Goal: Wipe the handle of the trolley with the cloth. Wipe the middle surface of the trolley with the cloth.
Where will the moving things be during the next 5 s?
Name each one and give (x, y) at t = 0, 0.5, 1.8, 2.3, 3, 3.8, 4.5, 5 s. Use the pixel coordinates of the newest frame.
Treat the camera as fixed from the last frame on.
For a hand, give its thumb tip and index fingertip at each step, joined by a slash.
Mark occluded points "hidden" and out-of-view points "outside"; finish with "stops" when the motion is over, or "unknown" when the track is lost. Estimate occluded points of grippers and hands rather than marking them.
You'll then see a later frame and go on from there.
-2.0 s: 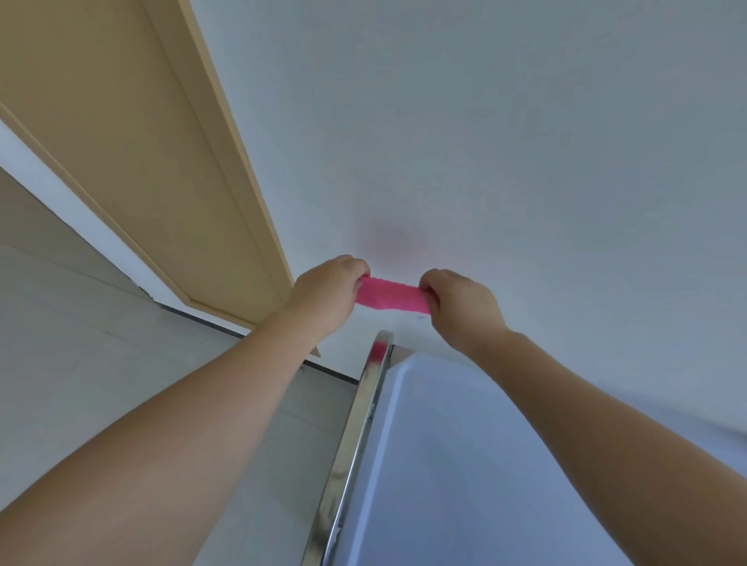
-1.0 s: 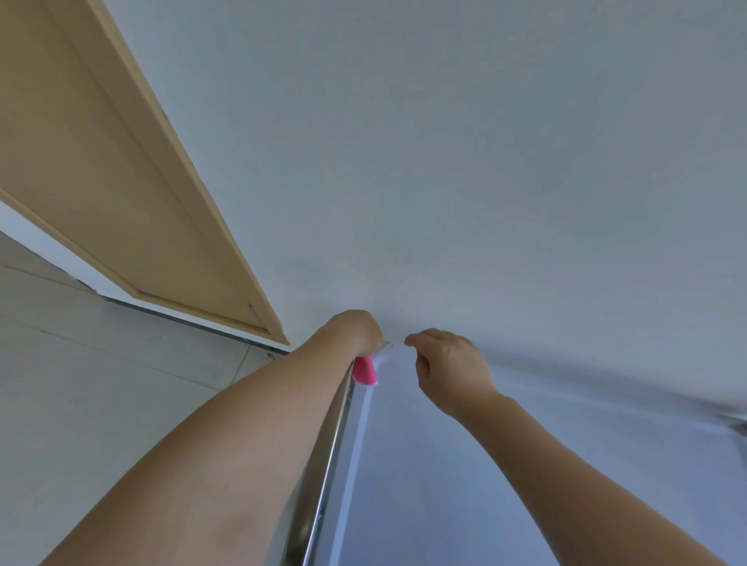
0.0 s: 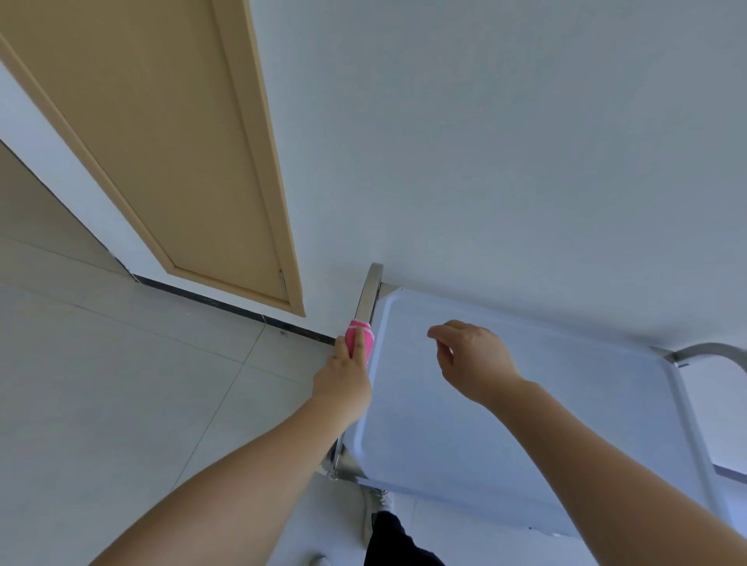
pink cloth: (360, 338) (350, 380) (345, 458) (342, 499) outside (552, 537) (573, 525) (564, 514)
left hand: (363, 380)/(355, 323) (363, 401)/(337, 359) (334, 459)/(329, 450) (338, 493)/(328, 499) outside (538, 524)/(536, 515) (553, 504)/(557, 491) (524, 502)/(522, 491)
right hand: (444, 339)/(428, 331) (452, 400)/(431, 385) (480, 517)/(457, 503) (436, 528)/(418, 502) outside (592, 537)/(589, 542) (599, 527)/(598, 499) (562, 523)/(555, 499)

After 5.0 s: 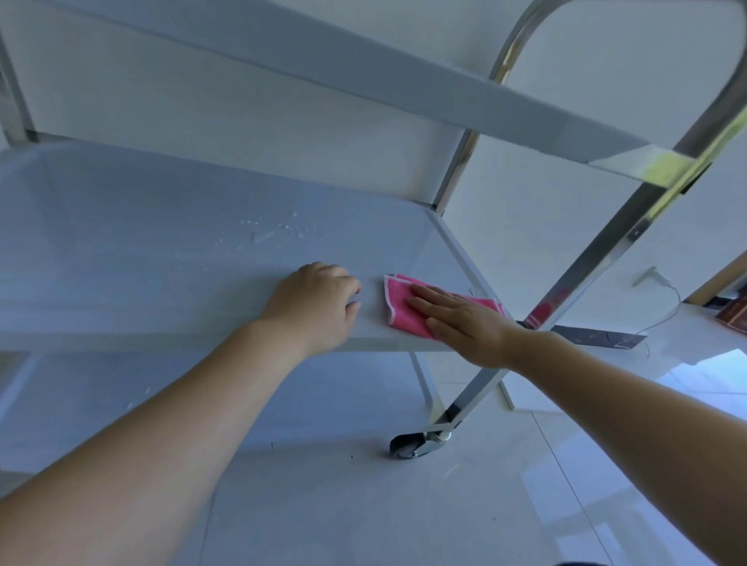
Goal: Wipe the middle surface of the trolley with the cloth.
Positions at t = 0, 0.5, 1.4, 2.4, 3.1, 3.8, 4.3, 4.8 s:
pink cloth: (426, 307) (436, 277) (418, 272) (420, 242) (399, 215) (387, 272) (384, 317) (365, 291)
left hand: (354, 299)/(351, 293) (352, 300)/(352, 307) (347, 303)/(349, 309) (304, 295)/(306, 298) (300, 294)/(306, 295) (298, 294)/(308, 293) (293, 287)/(305, 288) (229, 288)/(242, 291)
right hand: (426, 321)/(407, 293) (440, 288)/(430, 265) (423, 285)/(410, 259) (415, 233)/(404, 224) (382, 199)/(379, 195) (382, 271)/(363, 251) (382, 315)/(356, 295) (358, 289)/(331, 270)

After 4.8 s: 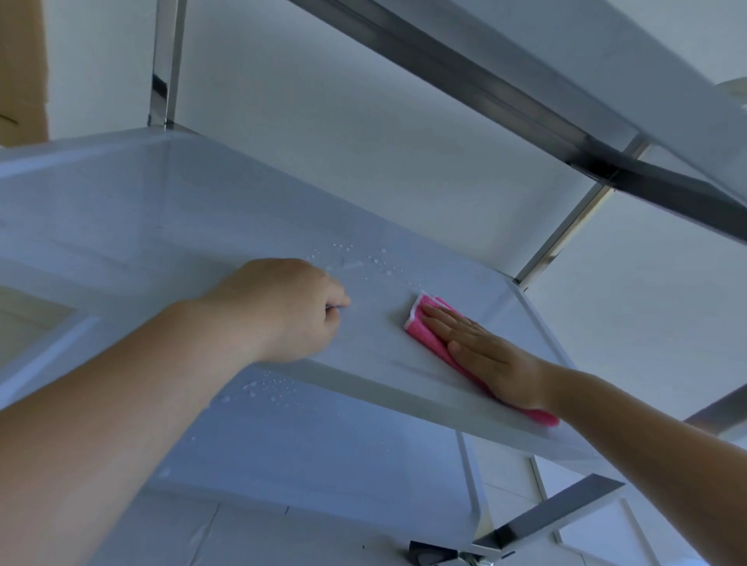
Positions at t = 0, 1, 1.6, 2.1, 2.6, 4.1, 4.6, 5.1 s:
pink cloth: (458, 348) (432, 262) (409, 321) (412, 345) (398, 308) (343, 295) (315, 327) (295, 294)
left hand: (322, 303)/(326, 311) (338, 296)/(345, 304) (335, 297)/(349, 300) (273, 256)/(285, 257) (225, 251)/(228, 263) (221, 244)/(201, 260) (208, 236)/(213, 250) (138, 224)/(153, 240)
right hand: (449, 343)/(423, 314) (409, 237)/(407, 234) (404, 321)/(379, 293) (408, 349)/(373, 319) (385, 302)/(369, 275) (330, 283)/(308, 262) (311, 319)/(274, 284) (282, 288)/(250, 264)

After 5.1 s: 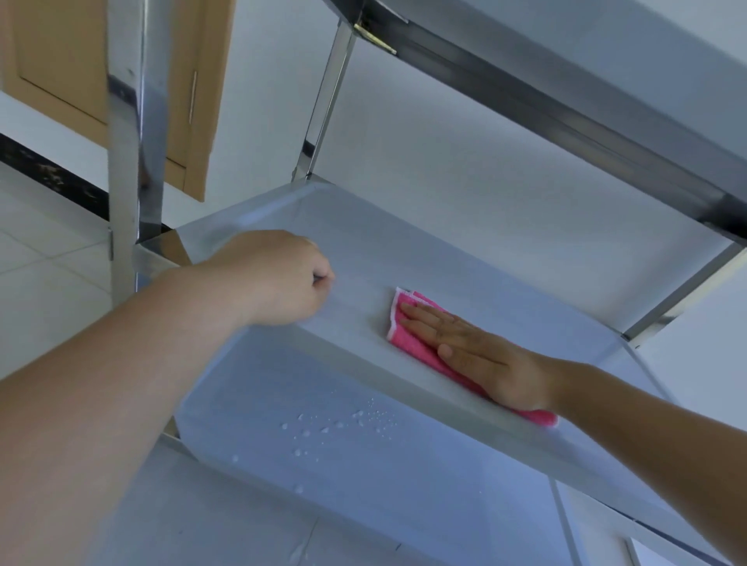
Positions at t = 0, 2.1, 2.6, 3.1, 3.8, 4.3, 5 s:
pink cloth: (446, 348) (388, 345) (370, 281) (376, 228) (322, 270) (314, 294) (345, 226)
left hand: (325, 275)/(327, 287) (238, 261)/(249, 271) (233, 268)/(254, 275) (230, 279)/(266, 262) (231, 286)/(236, 265) (196, 280)/(139, 280) (213, 306)/(239, 278)
right hand: (434, 341)/(405, 315) (383, 337)/(347, 308) (356, 267)/(333, 249) (346, 196)/(344, 198) (312, 265)/(282, 242) (301, 284)/(268, 262) (323, 202)/(315, 190)

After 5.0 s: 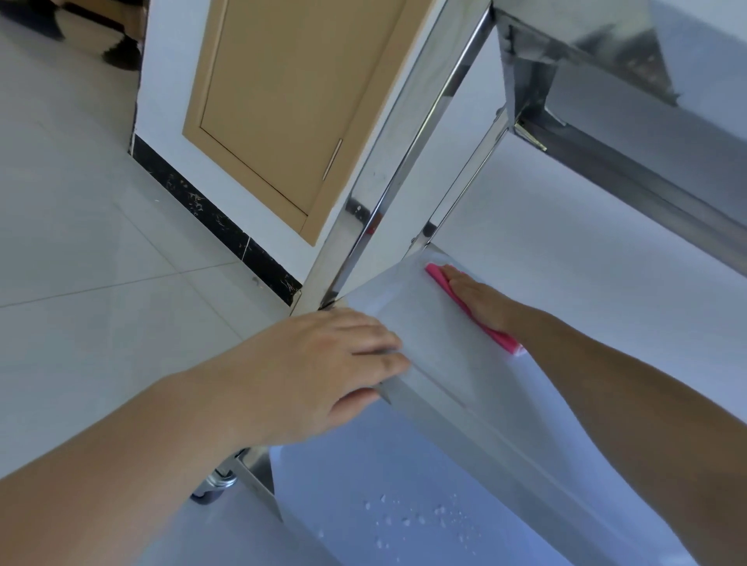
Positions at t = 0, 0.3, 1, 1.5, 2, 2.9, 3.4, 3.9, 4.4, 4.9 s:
pink cloth: (467, 306) (457, 283) (430, 289) (405, 347) (353, 359) (352, 339) (398, 380) (542, 494) outside outside
left hand: (379, 391)/(401, 363) (381, 381)/(404, 354) (386, 384)/(404, 356) (375, 379)/(302, 384) (279, 428)/(220, 430) (282, 445)/(247, 445) (310, 557)/(258, 557) outside outside outside
right hand: (451, 279)/(441, 264) (430, 241)/(420, 248) (407, 253)/(385, 258) (387, 320)/(358, 289) (370, 397)/(330, 343) (380, 387)/(320, 337) (382, 432)/(342, 368) (523, 563)/(481, 489) outside outside

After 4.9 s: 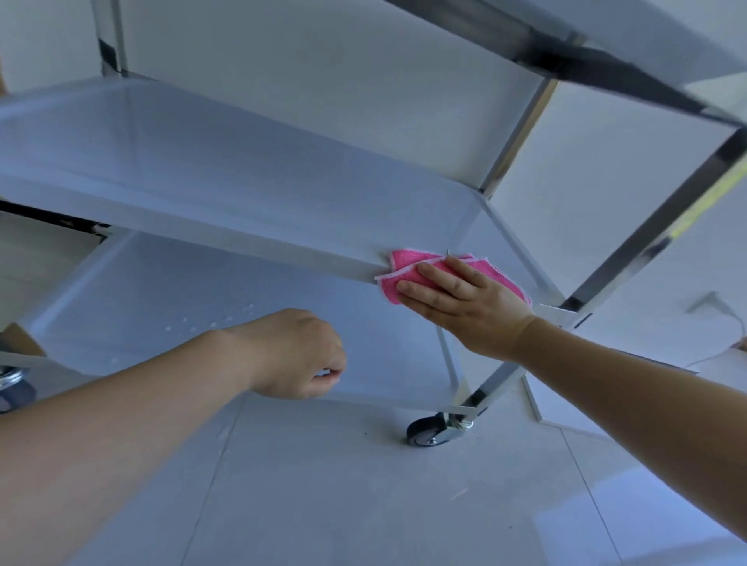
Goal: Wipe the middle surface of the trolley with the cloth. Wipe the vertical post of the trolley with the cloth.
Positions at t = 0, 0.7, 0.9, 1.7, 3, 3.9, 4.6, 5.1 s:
pink cloth: (441, 277) (539, 302) (531, 301) (567, 312) (703, 200) (692, 173) (580, 254) (304, 162)
left hand: (342, 369)/(331, 373) (414, 371)/(397, 373) (431, 372)/(411, 375) (559, 327)/(555, 305) (534, 297)/(566, 296) (512, 292)/(525, 301) (445, 282)/(462, 286) (59, 221)/(121, 217)
right hand: (444, 302)/(402, 287) (542, 329)/(505, 308) (544, 322)/(525, 295) (588, 294)/(579, 282) (681, 245)/(715, 190) (716, 196)/(667, 179) (582, 272)/(554, 266) (354, 164)/(294, 150)

